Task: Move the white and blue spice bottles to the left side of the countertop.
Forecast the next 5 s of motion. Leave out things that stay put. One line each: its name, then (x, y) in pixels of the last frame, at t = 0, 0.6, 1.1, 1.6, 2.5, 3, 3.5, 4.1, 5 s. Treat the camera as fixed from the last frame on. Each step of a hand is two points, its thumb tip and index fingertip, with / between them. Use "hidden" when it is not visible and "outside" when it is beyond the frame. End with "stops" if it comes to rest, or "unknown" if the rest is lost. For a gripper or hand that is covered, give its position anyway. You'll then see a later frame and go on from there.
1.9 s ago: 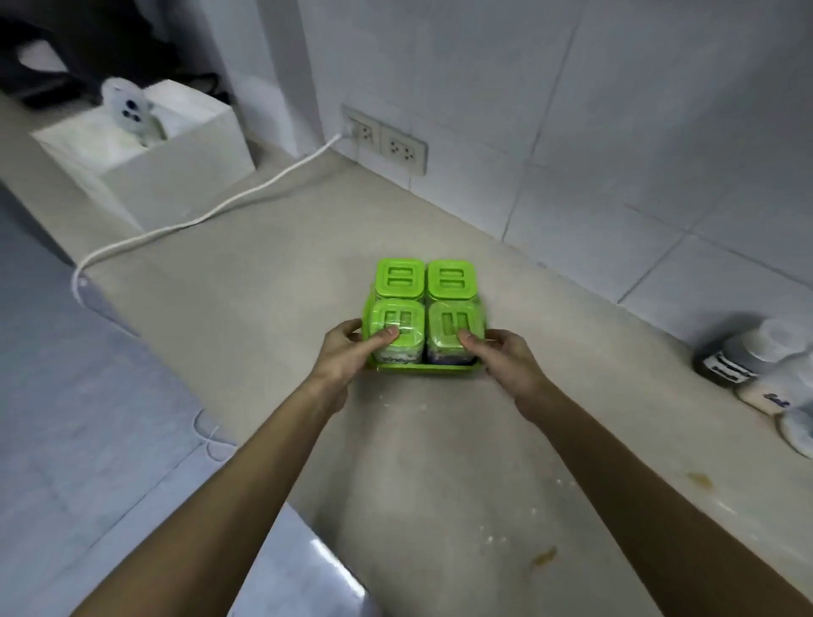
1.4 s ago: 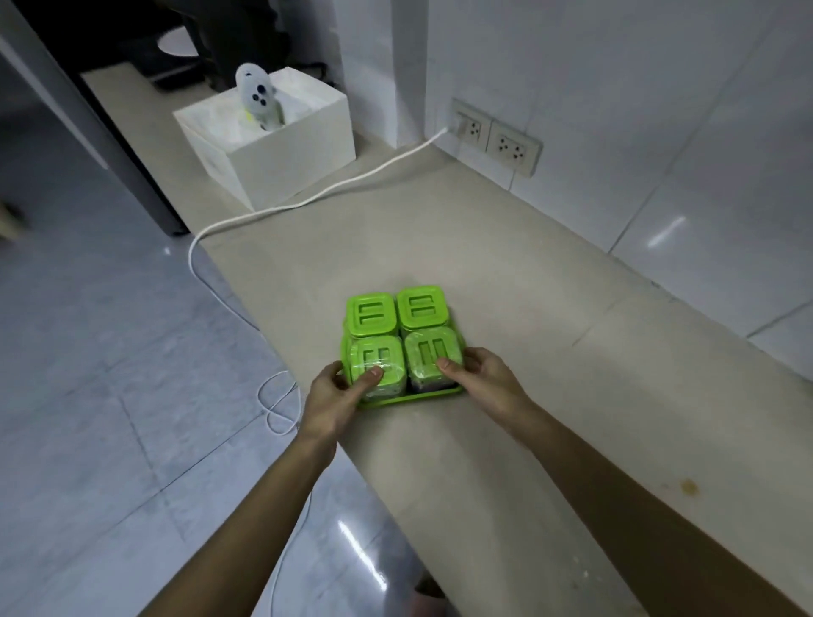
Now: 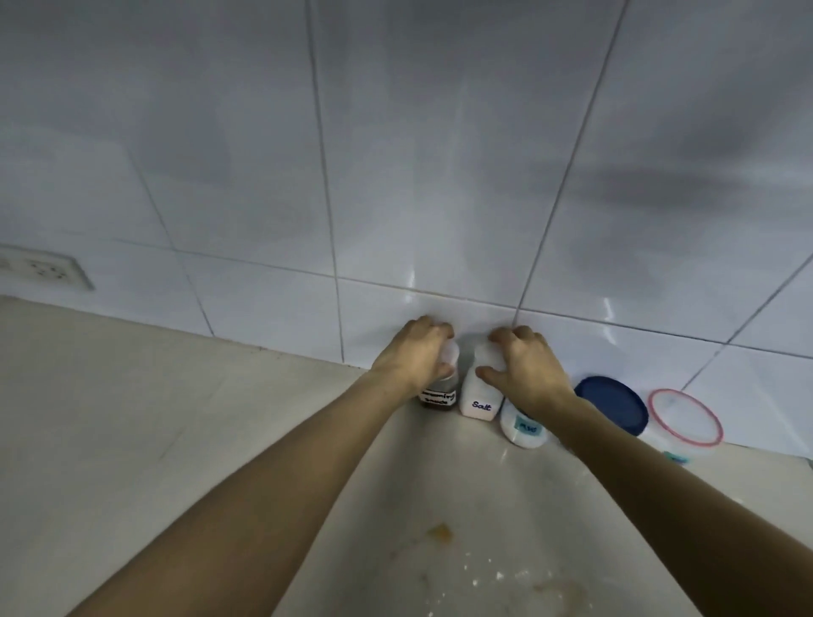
dark sauce bottle with white cap: (440, 379) (50, 486) outside outside stops
white salt bottle: (483, 385) (189, 461) outside outside stops
blue-lidded jar: (525, 424) (525, 424) (525, 424) (525, 424) (541, 402) (325, 449) outside outside hidden
blue-lidded jar: (610, 407) (610, 407) (610, 407) (610, 407) (594, 415) (424, 451) (92, 506) (63, 496) hidden
left hand: (448, 364)/(444, 333) (29, 470)/(23, 425) outside (69, 457)/(74, 445) (563, 426)/(545, 371) (339, 478)/(305, 405) outside outside (595, 517)/(574, 479)
right hand: (477, 370)/(491, 337) (148, 461)/(167, 403) outside (222, 470)/(251, 414) (586, 427)/(604, 382) (401, 492)/(424, 406) (42, 559)/(85, 460) (33, 542)/(77, 462) (655, 465)/(687, 408)

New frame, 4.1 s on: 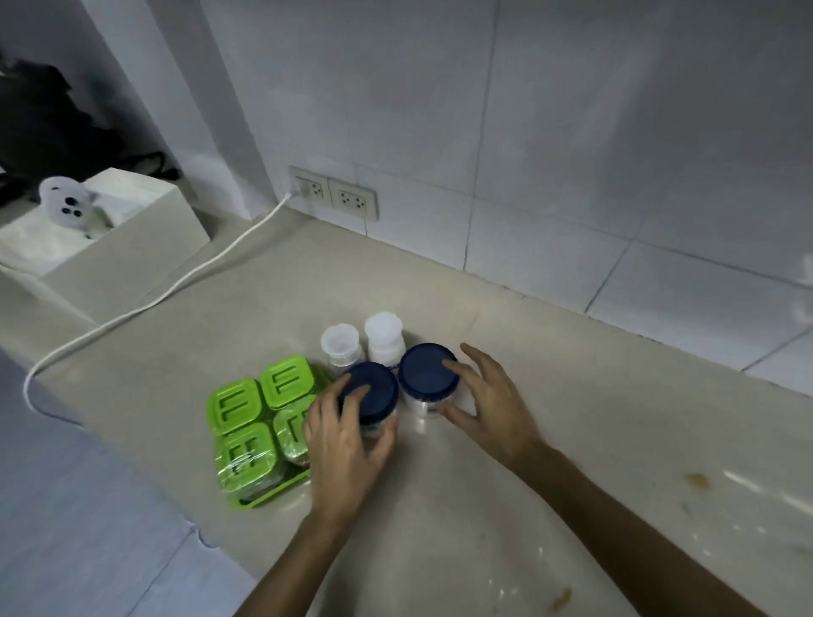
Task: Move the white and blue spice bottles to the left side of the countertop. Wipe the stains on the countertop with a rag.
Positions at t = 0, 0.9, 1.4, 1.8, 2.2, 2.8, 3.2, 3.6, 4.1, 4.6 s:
clear jar with red-rimmed lid: hidden outside outside (668, 458) (447, 440) (413, 434) stops
left hand: (392, 420)/(368, 392) outside outside (571, 516)/(561, 487) (412, 539)/(408, 521) (441, 606)/(446, 577) outside outside outside outside
right hand: (438, 405)/(448, 359) outside outside (670, 499)/(696, 426) (432, 483)/(454, 412) (445, 506)/(493, 444) outside outside outside outside

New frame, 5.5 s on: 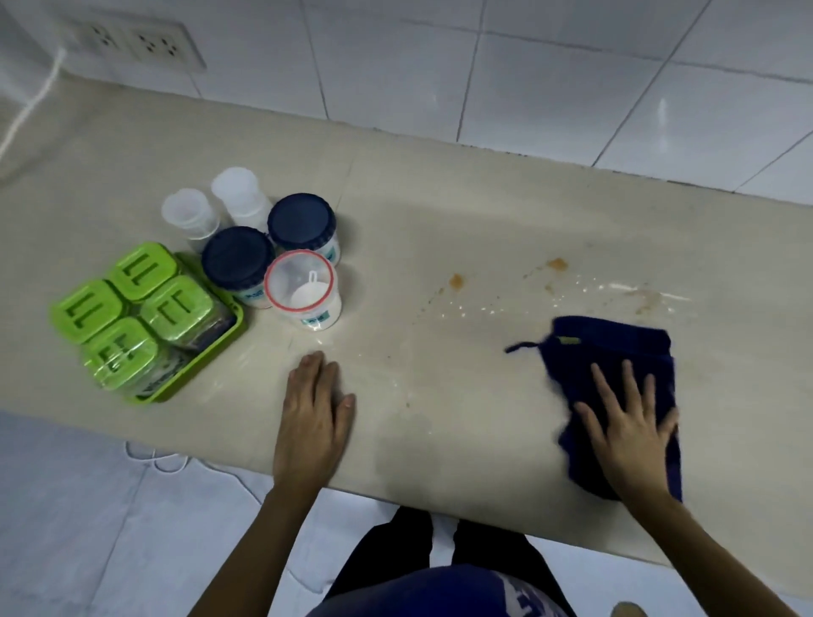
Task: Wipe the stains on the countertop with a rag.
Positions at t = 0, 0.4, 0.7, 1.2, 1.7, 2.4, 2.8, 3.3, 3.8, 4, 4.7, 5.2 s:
dark blue rag: (616, 402) (446, 373) (585, 371) (435, 383) (485, 354) (558, 328) (607, 340) (519, 303) (628, 313) (490, 289) (504, 303) (650, 337)
left hand: (346, 394)/(330, 367) (341, 394)/(321, 362) (342, 395)/(321, 362) (341, 392)/(315, 355) (340, 393)/(317, 359) (353, 398)/(335, 360) (441, 350)/(435, 310) (431, 344)/(419, 316) (430, 341)/(415, 317) (431, 343)/(415, 319) (435, 344)/(415, 308) (430, 345)/(412, 316)
right hand: (573, 399)/(587, 369) (419, 391)/(425, 350) (558, 374)/(567, 340) (425, 403)/(424, 369) (443, 369)/(454, 331) (513, 326)/(529, 298) (604, 349)/(615, 321) (504, 312)/(508, 280) (583, 294)/(607, 275) (481, 297)/(485, 270) (484, 311)/(497, 283) (613, 324)/(642, 309)

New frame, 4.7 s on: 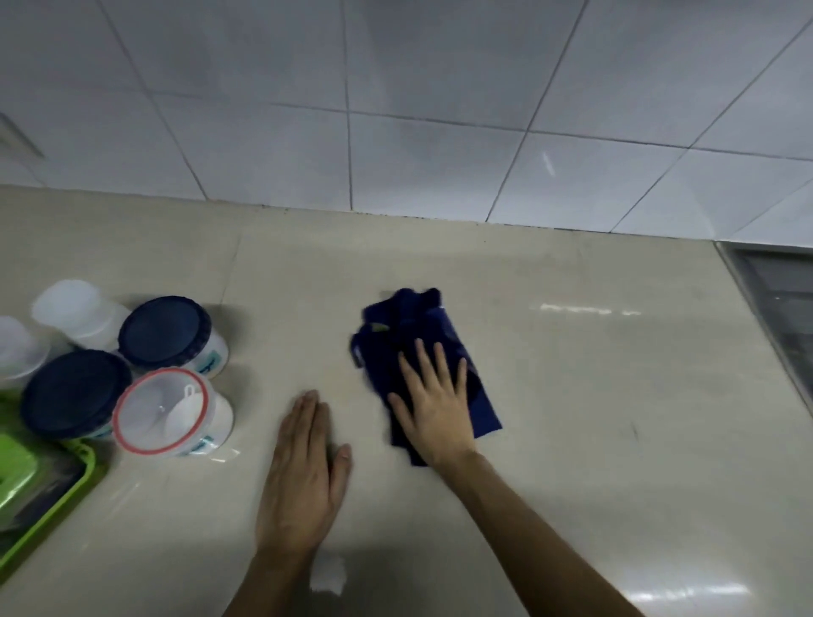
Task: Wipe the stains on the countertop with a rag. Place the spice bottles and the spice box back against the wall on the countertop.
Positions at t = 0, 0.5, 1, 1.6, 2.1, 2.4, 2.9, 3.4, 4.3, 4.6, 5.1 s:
dark blue rag: (423, 371) (567, 381) (525, 390) (412, 410) (532, 424) (467, 469) (447, 433) (471, 481) (710, 487) (698, 453) (698, 453)
left hand: (346, 446)/(320, 403) (342, 447)/(320, 412) (343, 451)/(318, 416) (339, 442)/(317, 403) (343, 444)/(318, 408) (342, 445)/(317, 408) (345, 448)/(320, 410) (450, 508)/(424, 457) (442, 525)/(409, 478) (274, 529)/(255, 492) (196, 520)/(178, 487)
right hand: (398, 393)/(409, 357) (530, 381)/(553, 359) (529, 410)/(537, 378) (407, 441)/(408, 403) (490, 438)/(510, 406) (469, 507)/(465, 460) (431, 479)/(439, 432) (499, 551)/(494, 494) (722, 528)/(718, 491) (492, 501)/(485, 469) (140, 478)/(154, 396)

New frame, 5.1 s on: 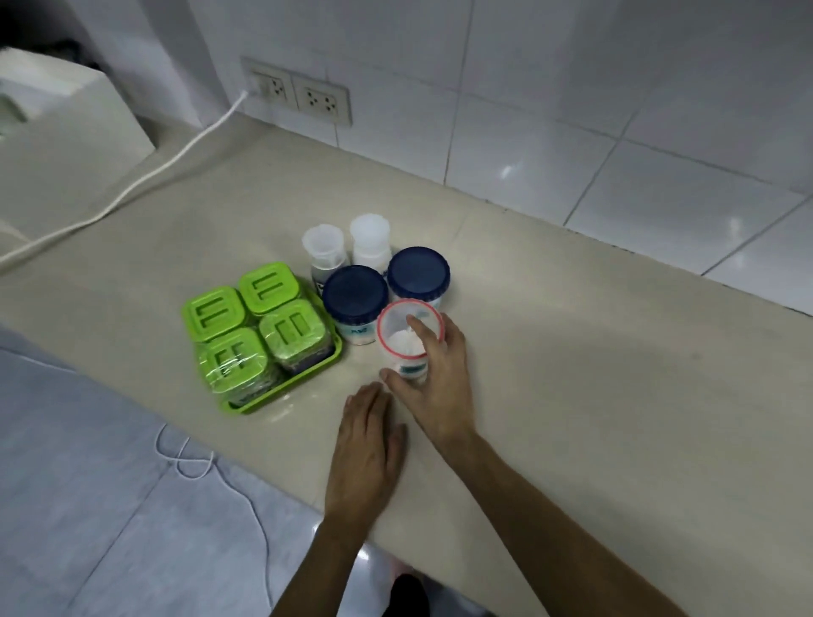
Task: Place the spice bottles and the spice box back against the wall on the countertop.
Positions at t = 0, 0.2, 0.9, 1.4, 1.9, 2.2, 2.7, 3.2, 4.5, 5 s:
blue-lidded jar: (356, 303) (356, 303) (356, 303) (356, 303) (356, 303) (356, 303) (358, 301) (390, 305) (742, 281) (734, 288)
blue-lidded jar: (418, 277) (418, 277) (418, 277) (418, 277) (418, 277) (418, 277) (415, 284) (470, 287) (790, 300) (810, 301)
clear jar with red-rimmed lid: (410, 337) (419, 340) (800, 411) outside outside stops
left hand: (398, 423)/(386, 394) (398, 426)/(387, 398) (659, 432)/(651, 407) (702, 426)/(673, 399) (713, 429)/(706, 405) (585, 416)/(581, 389) (376, 307)/(338, 281) (432, 324)/(395, 287) (806, 290)/(764, 255) (646, 333)/(635, 326)
right hand: (384, 372)/(412, 316) (407, 367)/(432, 321) (800, 424)/outside outside outside (735, 391)/(734, 367) (416, 312)/(430, 246) (483, 307)/(494, 256) (811, 307)/outside (750, 358)/(759, 325)

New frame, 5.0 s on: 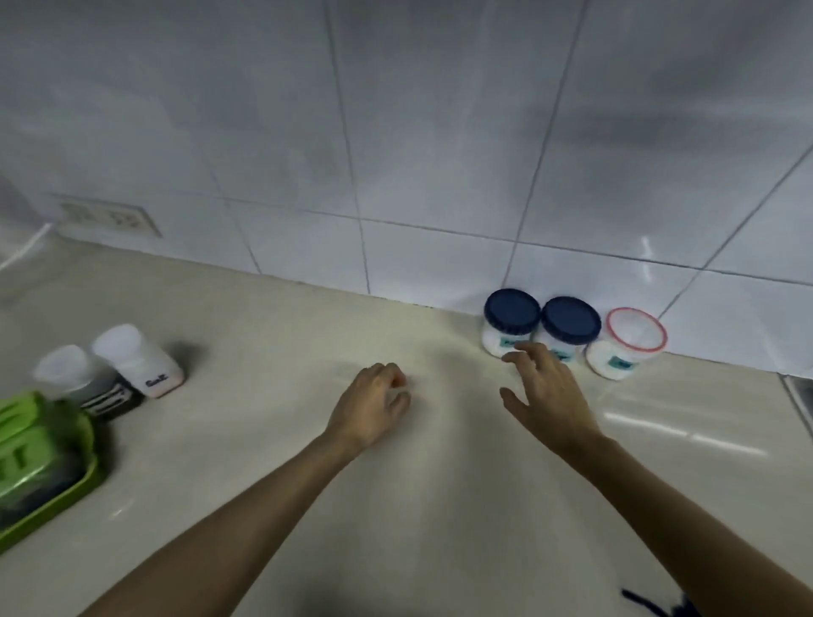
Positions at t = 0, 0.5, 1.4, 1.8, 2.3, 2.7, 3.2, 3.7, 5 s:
green spice box tray: (36, 464) (36, 464) (36, 464) (36, 464) (36, 464) (36, 464) (36, 464) (44, 469) (363, 324)
dark sauce bottle with white cap: (86, 383) (86, 383) (252, 360) (402, 318) (435, 299) (444, 301) stops
white salt bottle: (138, 361) (138, 361) (347, 343) (458, 310) (467, 307) (478, 307) stops
left hand: (395, 393)/(393, 386) (88, 373)/(80, 351) (261, 343)/(267, 308) (405, 304)/(412, 279) (433, 291)/(441, 266) (337, 355)/(359, 340) (49, 571)/(69, 560) outside (305, 322)/(310, 332)
right hand: (494, 398)/(498, 365) (204, 381)/(201, 345) (339, 338)/(334, 303) (460, 301)/(457, 269) (481, 303)/(475, 275) (443, 343)/(451, 321) (111, 447)/(151, 418) (21, 467)/(68, 467) (373, 323)/(383, 351)

